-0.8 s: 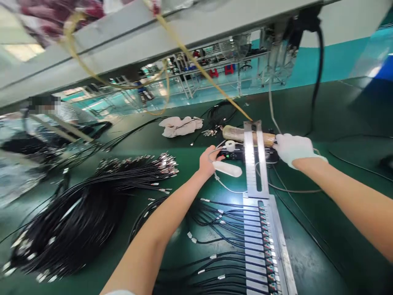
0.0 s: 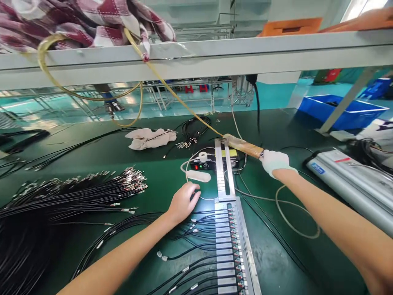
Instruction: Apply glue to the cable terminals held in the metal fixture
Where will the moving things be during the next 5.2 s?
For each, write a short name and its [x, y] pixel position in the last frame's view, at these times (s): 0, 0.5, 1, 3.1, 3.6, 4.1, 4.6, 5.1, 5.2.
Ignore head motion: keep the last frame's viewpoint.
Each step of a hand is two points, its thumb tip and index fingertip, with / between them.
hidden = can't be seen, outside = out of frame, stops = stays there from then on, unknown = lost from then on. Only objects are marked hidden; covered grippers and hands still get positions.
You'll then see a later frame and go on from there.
glue syringe with white label: [262, 155] [331, 192] [310, 229] [265, 267] [258, 211] [240, 206] [232, 202] stops
tape-wrapped beige syringe sleeve: [243, 147] [274, 184] [242, 252] [252, 163] stops
left hand: [199, 193]/[199, 190] [253, 242]/[258, 221] outside/[250, 249] [214, 208]/[214, 207] [211, 208]/[210, 207] [219, 266]/[214, 212] [220, 262]/[214, 214] stops
right hand: [262, 157]/[268, 156] [322, 193]/[320, 183] [315, 234]/[283, 217] [257, 243]/[249, 238] [248, 207]/[246, 202] [238, 218]/[236, 208] [233, 219]/[230, 207] stops

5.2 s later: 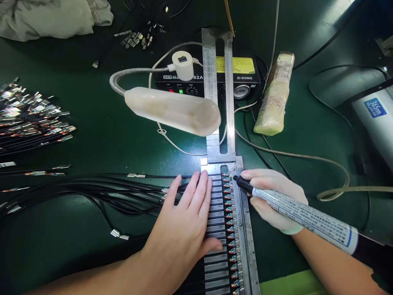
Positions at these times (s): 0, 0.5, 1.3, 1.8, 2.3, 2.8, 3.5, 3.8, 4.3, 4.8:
glue syringe with white label: [308, 220] [309, 219] [312, 218] [309, 214] [312, 217] [313, 224] [315, 225] [313, 222] [318, 237] [320, 236]
right hand: [251, 197]/[251, 184] [252, 197]/[252, 184] [253, 198]/[254, 186] [252, 195]/[252, 182] [254, 199]/[256, 183] [253, 204]/[253, 190] [254, 205]/[254, 193] [253, 203]/[254, 189] [253, 212]/[254, 201] [254, 212]/[255, 201]

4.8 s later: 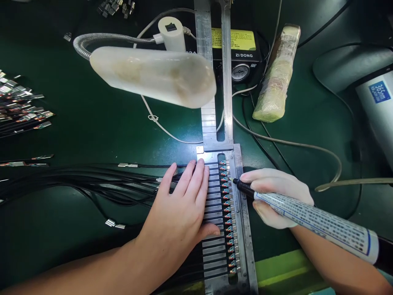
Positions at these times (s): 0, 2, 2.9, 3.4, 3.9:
glue syringe with white label: [317, 221] [349, 233] [317, 226] [319, 228] [319, 229]
right hand: [251, 200]/[253, 188] [267, 212]/[274, 193] [251, 204]/[254, 191] stops

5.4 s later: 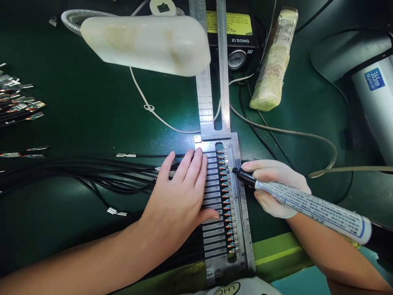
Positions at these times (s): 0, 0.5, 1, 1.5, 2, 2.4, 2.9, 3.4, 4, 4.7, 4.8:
glue syringe with white label: [314, 208] [313, 213] [314, 215] [315, 216] [314, 212] [312, 211] [317, 221] [317, 220] [317, 219] [333, 239] [333, 246]
left hand: [216, 208]/[207, 157] [214, 208]/[206, 157] [215, 207]/[206, 157] [214, 207]/[206, 157] [214, 207]/[207, 157] [215, 209]/[206, 158] [214, 206]/[206, 158] [213, 204]/[206, 158] [213, 202]/[206, 157] stops
right hand: [252, 193]/[255, 178] [252, 197]/[253, 183] [251, 199]/[253, 186] [251, 200]/[252, 187] [251, 196]/[251, 183] [250, 194]/[252, 182] [250, 204]/[252, 192] [252, 203]/[252, 192] [251, 203]/[251, 192] [256, 219]/[261, 204] [256, 223]/[260, 208]

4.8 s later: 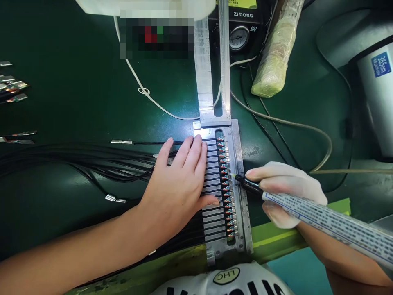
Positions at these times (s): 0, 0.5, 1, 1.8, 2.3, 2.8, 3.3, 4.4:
glue syringe with white label: [333, 224] [317, 215] [319, 218] [316, 214] [319, 224] [321, 226] [321, 226] [337, 245]
right hand: [256, 206]/[260, 191] [250, 198]/[253, 186] [250, 199]/[252, 189] [251, 198]/[254, 185] [253, 205]/[254, 193] [251, 207]/[255, 195] [252, 204]/[255, 195] [263, 218]/[266, 207]

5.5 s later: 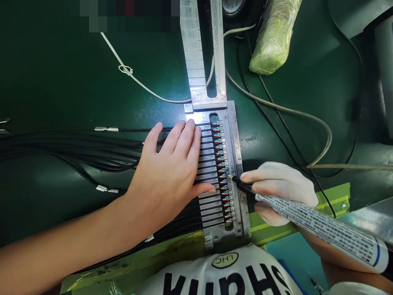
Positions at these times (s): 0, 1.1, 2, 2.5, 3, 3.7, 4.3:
glue syringe with white label: [323, 226] [339, 246] [326, 236] [324, 233] [326, 233] [322, 243] [325, 247]
right hand: [254, 203]/[252, 193] [264, 224]/[260, 204] [257, 215]/[253, 201] [255, 211]/[253, 197] [254, 210]/[255, 199] [256, 220]/[254, 204] [260, 222]/[255, 208]

